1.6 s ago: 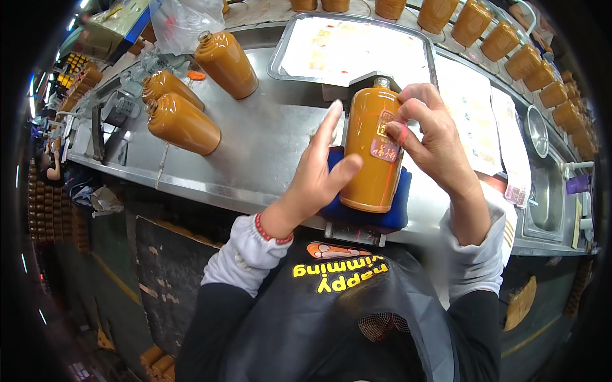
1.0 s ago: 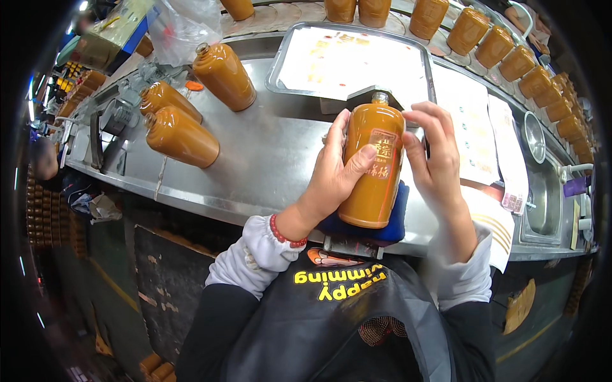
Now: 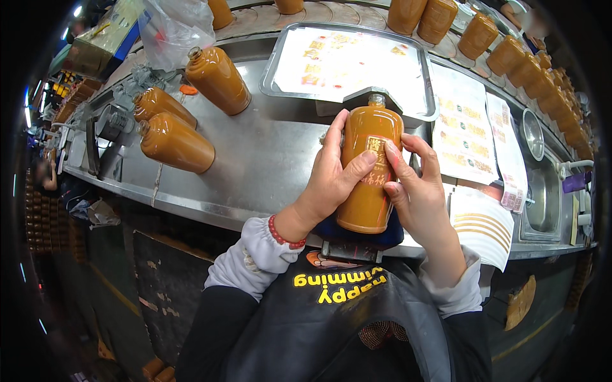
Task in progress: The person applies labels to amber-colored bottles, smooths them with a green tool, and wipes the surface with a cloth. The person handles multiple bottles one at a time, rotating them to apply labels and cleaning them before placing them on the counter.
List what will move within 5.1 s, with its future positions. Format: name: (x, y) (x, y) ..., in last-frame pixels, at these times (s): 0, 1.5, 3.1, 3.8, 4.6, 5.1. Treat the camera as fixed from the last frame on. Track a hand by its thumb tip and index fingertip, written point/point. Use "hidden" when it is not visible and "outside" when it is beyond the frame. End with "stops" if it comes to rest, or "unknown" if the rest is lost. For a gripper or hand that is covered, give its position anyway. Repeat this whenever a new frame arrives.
green scraper: hidden hidden (395, 142) (381, 174) (413, 166) (372, 189)
small white cloth: hidden hidden hidden (334, 142) (345, 188) (326, 182)
left hand: (369, 153)/(347, 116) (360, 155)/(346, 120) (373, 162)/(349, 118) (346, 177)/(342, 132) (353, 237)/(357, 184) (358, 226)/(326, 170)
right hand: (383, 183)/(386, 148) (382, 189)/(388, 149) (390, 134)/(396, 120) (382, 165)/(389, 154) (402, 161)/(406, 150) (379, 193)/(376, 182)

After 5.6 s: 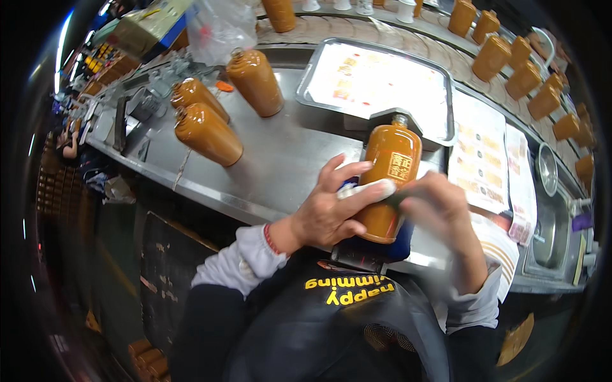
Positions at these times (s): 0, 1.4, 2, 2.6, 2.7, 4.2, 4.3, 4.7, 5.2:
amber bottle: (389, 180) (183, 373) outside outside outside hidden hidden hidden hidden
amber bottle: (208, 135) (208, 135) (208, 135) (208, 135) (208, 135) (389, 185) (388, 186) (392, 189) (387, 181)
green scraper: (402, 202) (232, 222) (247, 212) (216, 103) (214, 94) hidden hidden hidden hidden
small white cloth: (367, 190) hidden hidden (145, 309) (139, 289) hidden hidden hidden (339, 184)
left hand: (365, 227)/(377, 179) (174, 376)/(177, 377) outside (152, 301)/(144, 303) (151, 278)/(141, 277) (383, 138)/(390, 140) (380, 140)/(388, 140) (371, 156)/(378, 138) (371, 240)/(360, 173)
right hand: (407, 207)/(406, 195) (217, 210)/(201, 208) (230, 202)/(215, 194) (228, 78)/(220, 61) (218, 88)/(211, 74) (445, 79)/(445, 72) (437, 72)/(444, 67) (436, 58)/(440, 57) (456, 136)/(462, 125)

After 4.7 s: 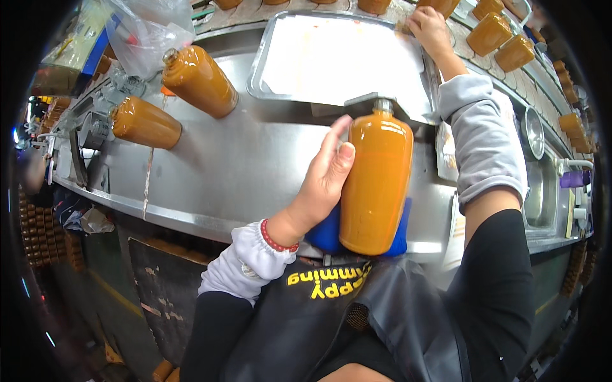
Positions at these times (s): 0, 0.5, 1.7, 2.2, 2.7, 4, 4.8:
amber bottle: (376, 181) (368, 171) (369, 177) stops
large gold character label: hidden (440, 170) (384, 174) (384, 172) (384, 170) (382, 165) (379, 164)
left hand: (350, 157)/(352, 125) (362, 240)/(338, 173) (368, 183)/(342, 125) (374, 188)/(340, 126) (374, 189)/(340, 125) (372, 187)/(338, 126) (367, 145)/(346, 112)
right hand: (401, 18)/(405, 16) (459, 134)/(462, 115) (382, 144)/(398, 132) (382, 144)/(398, 133) (394, 123)/(398, 113) (383, 190)/(406, 128) (378, 190)/(406, 129)

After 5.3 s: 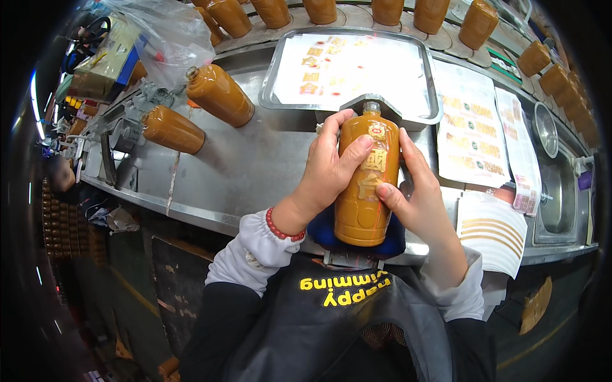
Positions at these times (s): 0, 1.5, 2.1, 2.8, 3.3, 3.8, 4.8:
green scraper: hidden hidden (396, 114) (411, 139) (384, 142) (367, 218) (437, 187)
small white cloth: hidden (332, 119) (356, 154) (358, 152) (334, 152) (327, 183) (375, 195)
left hand: (365, 137)/(355, 118) (357, 164)/(350, 127) (365, 193)/(378, 167) (370, 196)/(377, 160) (350, 188)/(348, 149) (333, 218)/(324, 166) (373, 246)/(387, 204)

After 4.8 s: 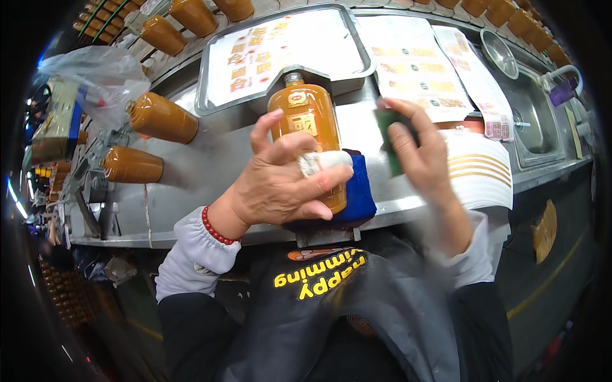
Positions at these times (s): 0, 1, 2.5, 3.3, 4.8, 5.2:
small white cloth: (325, 163) (312, 141) hidden hidden hidden hidden
label strip with green emblem: (405, 53) (425, 42) (327, 186) stops
left hand: (337, 216)/(342, 169) (320, 184)/(333, 148) (298, 187)/(295, 195) (302, 183)/(289, 190) (314, 181)/(278, 136) (317, 184)/(277, 136)
right hand: (399, 123)/(387, 108) (439, 23)/(443, 24) (384, 169)/(397, 172) (380, 167)/(391, 170) (363, 192)/(334, 176) (364, 191)/(336, 174)

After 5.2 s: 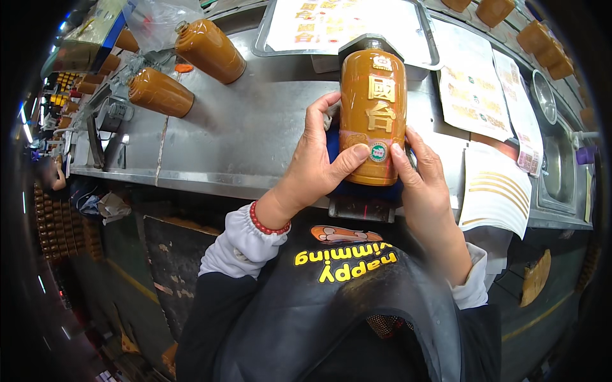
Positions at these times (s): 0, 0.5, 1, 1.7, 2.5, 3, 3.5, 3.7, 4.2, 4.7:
green scraper: hidden hidden hidden (421, 172) (410, 183) hidden hidden hidden hidden hidden
small white cloth: hidden hidden hidden hidden hidden (356, 155) (326, 129) (322, 131) (321, 131) (325, 127)
large gold character label: (381, 94) (380, 93) (381, 93) (380, 93) (381, 93) (390, 92) (390, 92) (376, 92) (366, 91) (366, 92)
label strip with green emblem: (378, 153) (379, 152) (378, 153) (376, 152) (379, 151) (391, 148) (390, 149) (373, 147) (365, 148) (364, 148)
left hand: (371, 150)/(335, 94) (367, 148)/(336, 96) (364, 147)/(336, 96) (362, 146)/(338, 96) (363, 152)/(337, 95) (365, 178)/(380, 153) (375, 179)/(353, 117) (373, 184)/(346, 117) (375, 186)/(339, 114) (377, 187)/(345, 114)
right hand: (405, 173)/(388, 146) (406, 170)/(390, 143) (405, 171)/(390, 142) (424, 161)/(428, 138) (410, 172)/(411, 153) (404, 183)/(390, 154) (397, 184)/(388, 152) (393, 186)/(386, 152) (390, 185)/(395, 146) (387, 185)/(394, 146)

